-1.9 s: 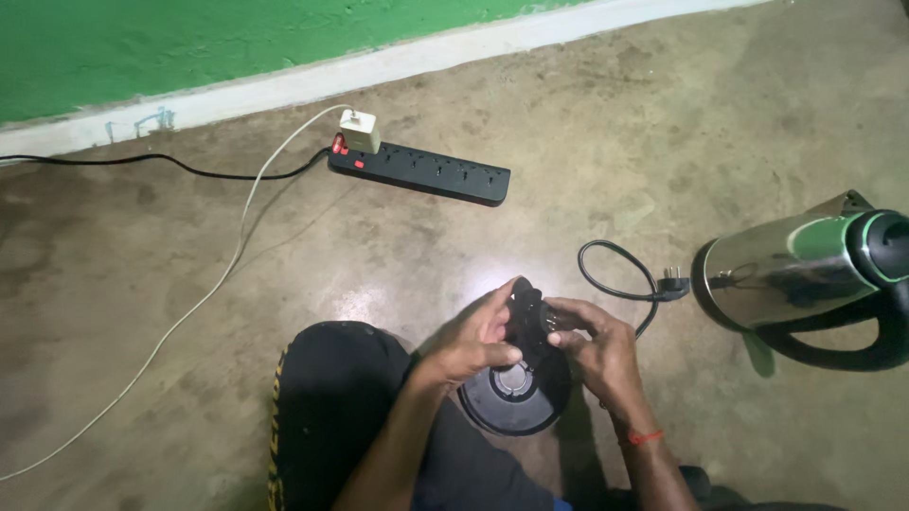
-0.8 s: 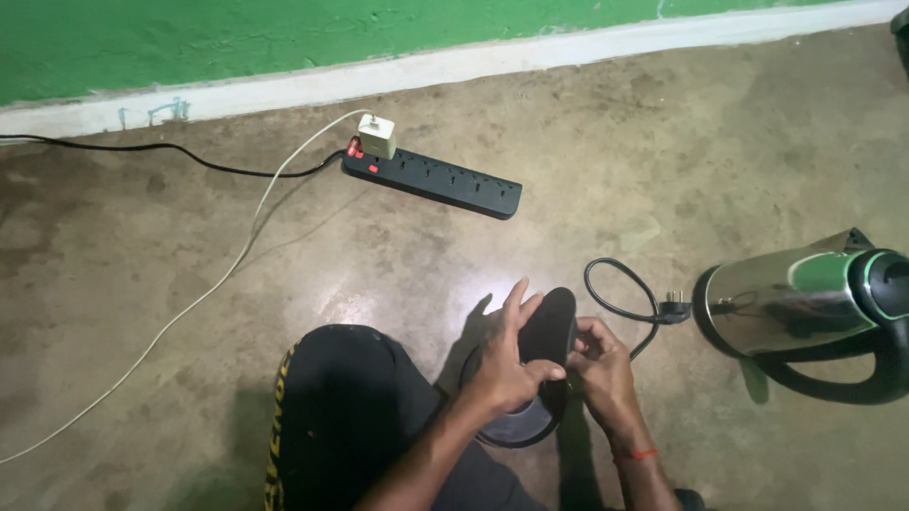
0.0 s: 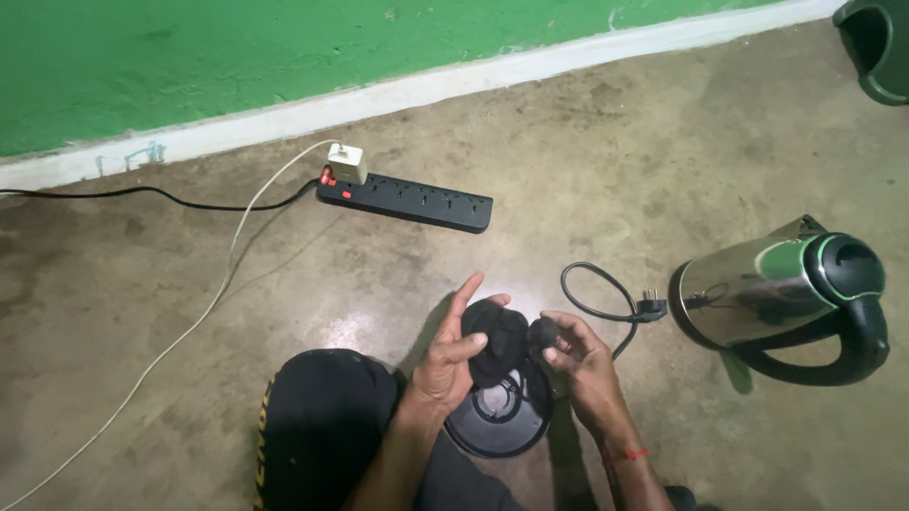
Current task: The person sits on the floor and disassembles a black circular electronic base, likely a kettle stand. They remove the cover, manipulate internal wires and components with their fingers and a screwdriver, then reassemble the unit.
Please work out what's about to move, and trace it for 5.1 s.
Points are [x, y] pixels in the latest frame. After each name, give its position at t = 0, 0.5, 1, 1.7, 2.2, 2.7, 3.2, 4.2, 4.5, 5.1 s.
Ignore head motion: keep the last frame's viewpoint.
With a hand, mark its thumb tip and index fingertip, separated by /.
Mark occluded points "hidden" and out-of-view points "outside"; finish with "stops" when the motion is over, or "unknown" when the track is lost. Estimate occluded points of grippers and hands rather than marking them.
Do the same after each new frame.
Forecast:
black plastic cover plate: [494, 341] [493, 344] [479, 337] [480, 345] [486, 355] [494, 365] [485, 351] stops
small round black connector: [543, 334] [541, 329] [536, 331] [521, 336] [504, 349] [496, 356] [495, 339] [497, 349] stops
left hand: [481, 344]/[481, 278] [476, 325]/[475, 290] [461, 318]/[457, 290] [463, 321]/[459, 296] [467, 325]/[471, 304] [476, 328]/[487, 326] [488, 331]/[483, 310] [494, 343]/[493, 316] stops
right hand: [543, 354]/[543, 318] [543, 349]/[545, 309] [539, 347]/[536, 313] [538, 347]/[540, 310] [537, 357]/[530, 343] [538, 351]/[539, 349] [532, 375]/[523, 354] [516, 373]/[507, 337] [520, 374]/[510, 338] [519, 382]/[513, 332]

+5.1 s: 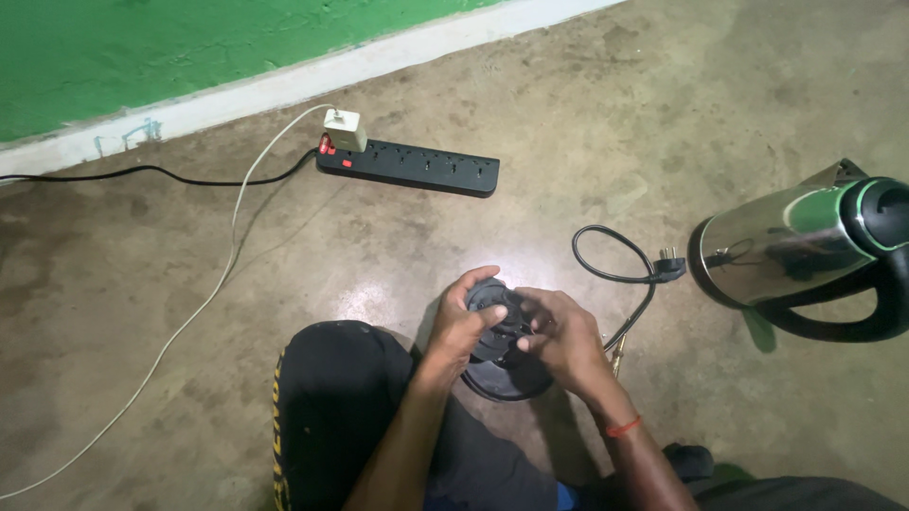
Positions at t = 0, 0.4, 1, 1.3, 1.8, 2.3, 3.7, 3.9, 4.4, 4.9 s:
black plastic cover plate: [494, 318] [495, 316] [494, 314] [497, 317] [487, 308] [481, 299] [487, 300] [493, 301] [495, 304] [508, 319]
left hand: [504, 311]/[498, 271] [499, 310]/[496, 268] [493, 303]/[493, 270] [490, 307]/[498, 275] [501, 317]/[501, 290] [491, 319]/[500, 288] [497, 323]/[503, 281] [498, 324]/[506, 273] [501, 330]/[509, 277] [486, 330]/[527, 290]
right hand: [526, 345]/[518, 294] [555, 325]/[544, 311] [536, 340]/[534, 327] [537, 330]/[534, 321] [542, 328]/[529, 316] [528, 335]/[524, 332] [513, 325]/[519, 298] [513, 322]/[521, 290] [529, 308]/[528, 290] [535, 309]/[529, 308]

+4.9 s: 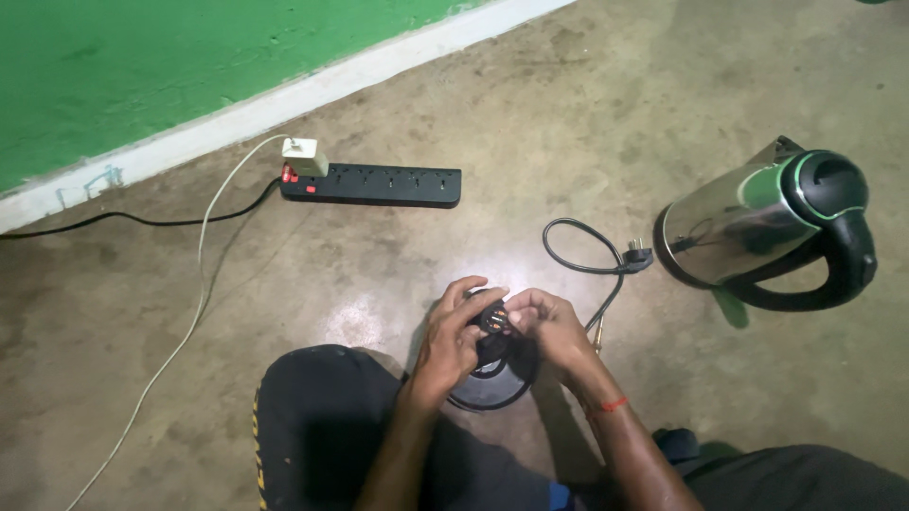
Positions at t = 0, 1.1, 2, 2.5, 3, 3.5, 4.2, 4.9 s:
black plastic cover plate: [481, 324] [483, 335] [466, 316] stops
small round black connector: [496, 318] [486, 314] [505, 295] [485, 311] [478, 316] [475, 323] [477, 325] [483, 316]
left hand: [463, 336]/[497, 293] [489, 326]/[484, 298] [451, 305]/[453, 271] [453, 302]/[441, 263] [447, 303]/[437, 271] [450, 302]/[440, 269] stops
right hand: [512, 311]/[506, 310] [499, 333]/[498, 302] [519, 302]/[511, 294] [502, 312]/[500, 305] [500, 316]/[491, 310] [494, 322]/[491, 316] [507, 328]/[486, 304] [498, 324]/[494, 297]

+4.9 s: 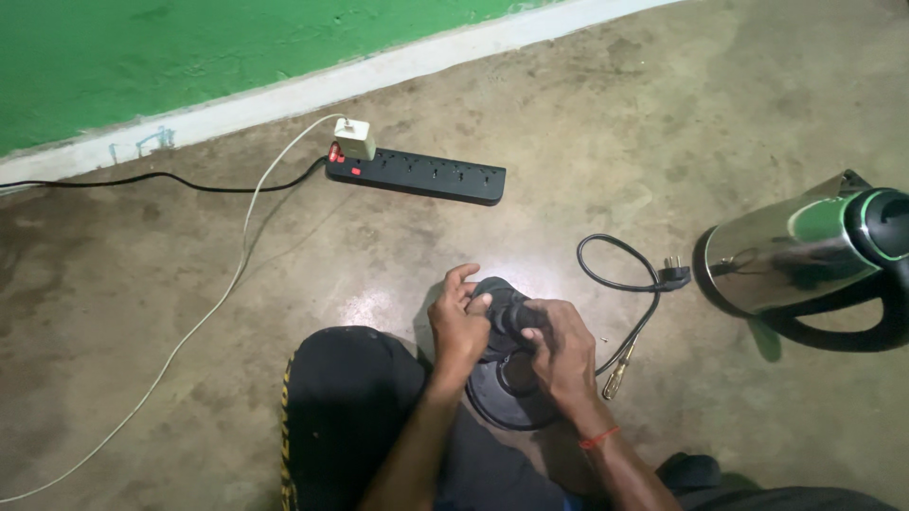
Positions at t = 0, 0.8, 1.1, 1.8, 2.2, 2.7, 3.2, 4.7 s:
left hand: [488, 298]/[476, 267] [495, 293]/[488, 271] [492, 298]/[505, 274] [496, 298]/[510, 277] [495, 294]/[504, 282] [504, 316]/[507, 296] [503, 317]/[498, 290] [503, 306]/[495, 273]

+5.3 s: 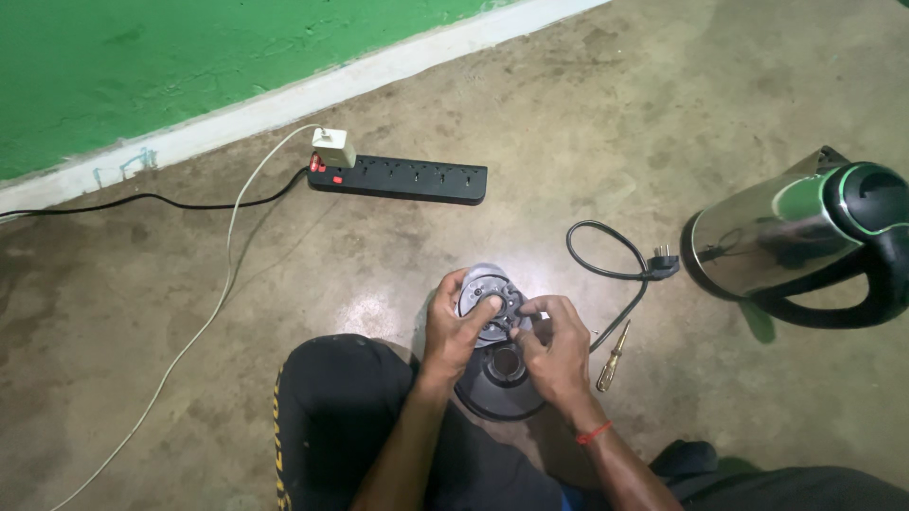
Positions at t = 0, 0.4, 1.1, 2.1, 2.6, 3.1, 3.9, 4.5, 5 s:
left hand: [496, 300]/[484, 272] [501, 304]/[486, 273] [474, 294]/[480, 266] [495, 316]/[492, 278] [503, 310]/[500, 287] [510, 311]/[507, 290] [492, 291]/[489, 280] [485, 294]/[482, 279] [480, 294]/[470, 282]
right hand: [517, 331]/[526, 311] [516, 333]/[533, 301] [511, 326]/[538, 279] [516, 312]/[522, 297] [519, 317]/[526, 307] [519, 321]/[524, 315] [543, 335]/[544, 310] [574, 340]/[570, 321] [552, 361]/[549, 344]

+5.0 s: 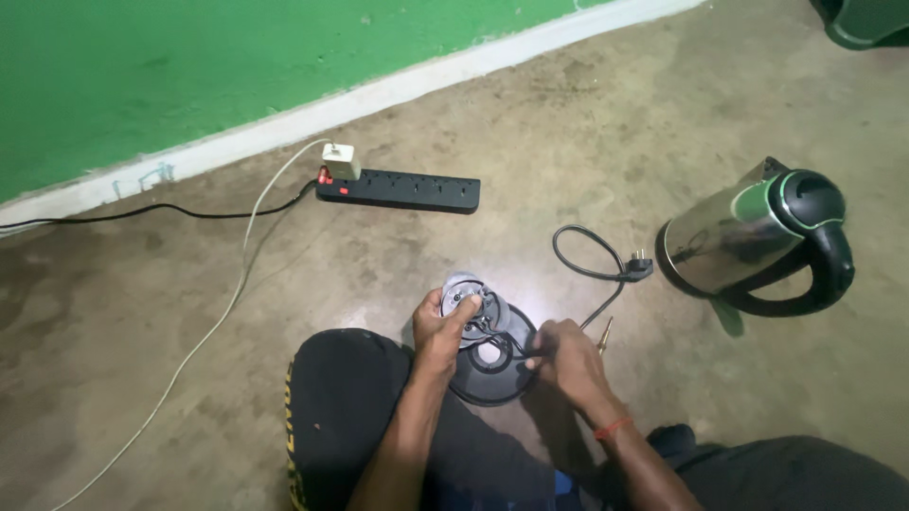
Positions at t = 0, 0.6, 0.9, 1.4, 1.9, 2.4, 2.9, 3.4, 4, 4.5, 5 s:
black plastic cover plate: [473, 309] [471, 309] [470, 316] [475, 325] [482, 340] [483, 343] [483, 341] [481, 343] stops
small round black connector: [476, 307] [474, 308] [475, 313] [479, 321] [487, 337] [486, 338] [486, 337] [484, 336] [487, 339] stops
left hand: [475, 298]/[465, 288] [474, 300]/[466, 290] [477, 306]/[470, 300] [480, 318]/[479, 308] [492, 333]/[491, 322] [490, 334]/[493, 324] [492, 334]/[493, 323] [489, 331]/[493, 320] [492, 335]/[494, 327] stops
right hand: [540, 357]/[537, 342] [538, 357]/[525, 341] [540, 349]/[527, 342] [539, 349]/[528, 344] [534, 344]/[531, 337] [536, 331]/[527, 337] [535, 327]/[531, 331] [534, 326]/[529, 329] [537, 320]/[531, 327] [539, 352]/[526, 337] [529, 340]/[524, 331]

